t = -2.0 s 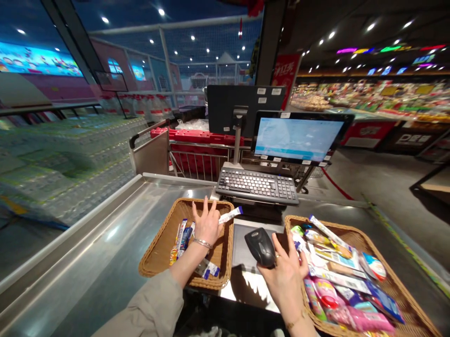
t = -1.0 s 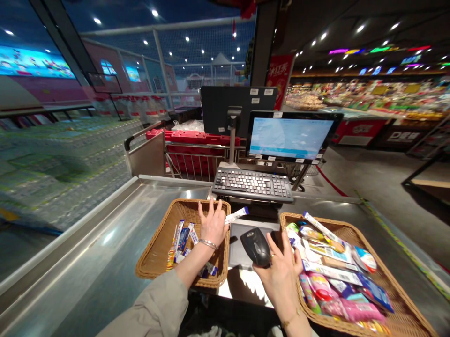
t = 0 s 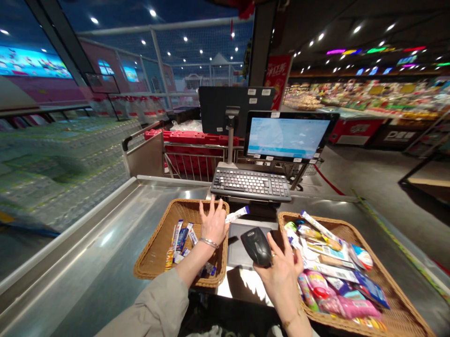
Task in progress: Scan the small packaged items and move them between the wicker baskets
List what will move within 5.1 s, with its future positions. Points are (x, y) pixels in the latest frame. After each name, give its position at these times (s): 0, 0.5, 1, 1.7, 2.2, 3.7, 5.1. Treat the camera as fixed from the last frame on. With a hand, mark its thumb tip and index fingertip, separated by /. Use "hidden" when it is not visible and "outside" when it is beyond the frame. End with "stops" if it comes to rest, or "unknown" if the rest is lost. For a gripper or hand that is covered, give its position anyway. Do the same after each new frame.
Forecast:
black barcode scanner: (257, 246) (269, 248) (293, 256) (332, 270) (372, 292) (405, 309) (282, 242)
white stick packet with blue ends: (237, 214) (246, 214) (265, 216) (292, 224) (317, 233) (340, 252) (351, 284)
left hand: (228, 220)/(227, 219) (235, 220)/(234, 220) (254, 221)/(252, 220) (285, 226)/(281, 224) (309, 238)/(304, 233) (333, 259)/(334, 236) (212, 229)/(211, 208)
right hand: (260, 260)/(259, 257) (274, 261)/(272, 252) (294, 266)/(295, 262) (327, 276)/(331, 280) (368, 298)/(371, 296) (402, 316)/(400, 317) (280, 249)/(285, 239)

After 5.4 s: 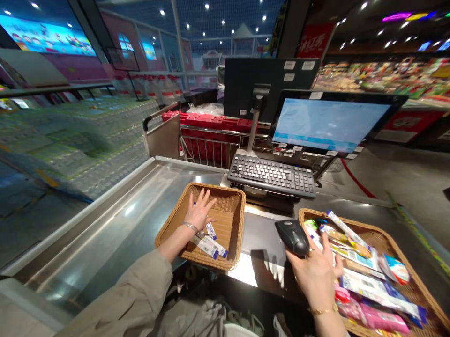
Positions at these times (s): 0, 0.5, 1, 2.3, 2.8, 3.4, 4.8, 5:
black barcode scanner: (292, 238) (283, 239) (285, 242) (290, 245) (291, 246) stops
blue and red flat packet: hidden hidden hidden (215, 223) (213, 222) (216, 221) (214, 218) (219, 214)
left hand: (213, 218)/(217, 201) (199, 222)/(205, 205) (196, 229)/(205, 208) (213, 236)/(219, 213) (215, 233)/(214, 213) (224, 220)/(219, 212) (209, 218)/(210, 218) (213, 215)/(212, 216)
right hand: (292, 245)/(296, 236) (283, 246)/(287, 240) (283, 248)/(289, 244) (288, 253)/(293, 247) (291, 252)/(294, 247) (294, 255)/(297, 250) (294, 256)/(295, 251) (294, 256)/(295, 253)

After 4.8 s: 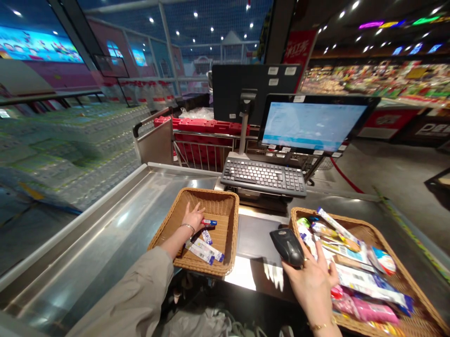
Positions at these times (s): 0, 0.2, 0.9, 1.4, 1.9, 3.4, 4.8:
blue and red flat packet: (208, 223) (213, 218) (221, 211) (228, 206) (238, 205) (263, 211) (263, 212)
left hand: (204, 223)/(204, 223) (207, 220)/(207, 221) (215, 213)/(216, 211) (222, 209)/(223, 206) (232, 207)/(232, 203) (255, 213)/(257, 209) (256, 214)/(259, 209)

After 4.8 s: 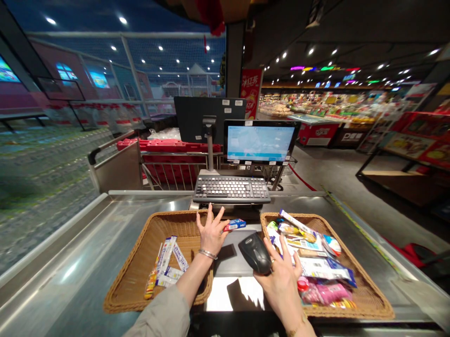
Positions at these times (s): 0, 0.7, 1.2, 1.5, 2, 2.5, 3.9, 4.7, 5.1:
black barcode scanner: (255, 254) (256, 255) (260, 256) (265, 256) (278, 259) (299, 265) (370, 293) (366, 288) (335, 267)
blue and red flat packet: (235, 225) (235, 225) (236, 227) (240, 227) (252, 227) (274, 230) (324, 254) (317, 255) (317, 255)
left hand: (228, 228)/(230, 223) (228, 229)/(230, 223) (229, 230)/(231, 225) (232, 229)/(234, 224) (244, 230)/(246, 224) (268, 233)/(269, 226) (326, 262)/(323, 253) (310, 245)/(307, 226) (292, 239)/(287, 218)
right hand: (262, 267)/(256, 253) (262, 270)/(257, 255) (266, 269)/(263, 256) (269, 271)/(269, 258) (281, 270)/(282, 260) (297, 274)/(303, 267) (369, 300)/(374, 293) (366, 295)/(368, 290) (334, 277)/(336, 271)

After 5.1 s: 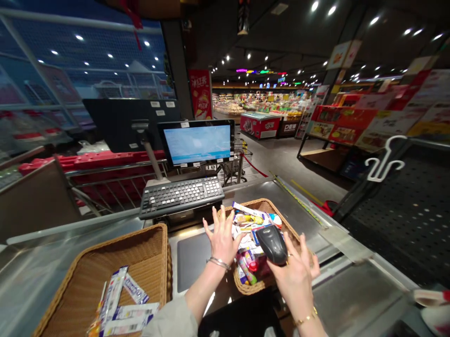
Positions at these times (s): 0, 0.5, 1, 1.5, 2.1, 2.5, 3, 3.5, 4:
black barcode scanner: (271, 243) (244, 241) (213, 241) (198, 248) (193, 256) (198, 256) (202, 255) (203, 256) (208, 255)
white stick packet with blue ends: (136, 311) (136, 311) (136, 311) (136, 311) (136, 311) (136, 311) (136, 311) (125, 289) (129, 290)
left hand: (239, 230)/(233, 212) (217, 236)/(206, 216) (183, 245)/(170, 228) (149, 267)/(139, 247) (127, 298)/(129, 274) (136, 310)/(139, 298) (140, 313)/(142, 306) (140, 293)/(137, 284) (140, 301)/(139, 292)
right hand: (270, 252)/(274, 246) (240, 248)/(247, 238) (213, 251)/(217, 239) (198, 259)/(201, 255) (194, 267)/(198, 265) (197, 266)/(203, 264) (200, 266)/(207, 257) (202, 266)/(208, 256) (206, 268)/(213, 255)

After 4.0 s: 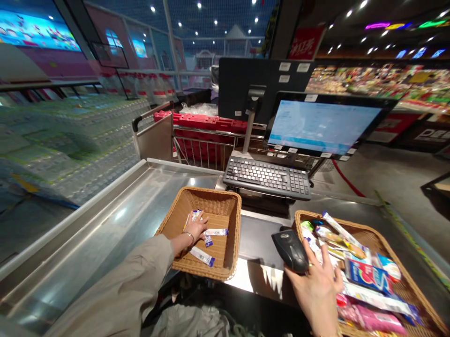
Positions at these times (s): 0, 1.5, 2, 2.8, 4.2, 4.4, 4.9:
black barcode scanner: (290, 250) (276, 246) (270, 243) stops
white stick packet with blue ends: (215, 232) (217, 209) (231, 214) (246, 217) (251, 215) stops
left hand: (206, 238)/(206, 232) (206, 215)/(207, 212) (217, 215)/(218, 212) (231, 216)/(230, 212) (233, 215)/(232, 212) stops
right hand: (289, 261)/(293, 252) (277, 257)/(278, 256) (273, 256)/(273, 249) (270, 255)/(269, 252) (272, 257)/(269, 250) stops

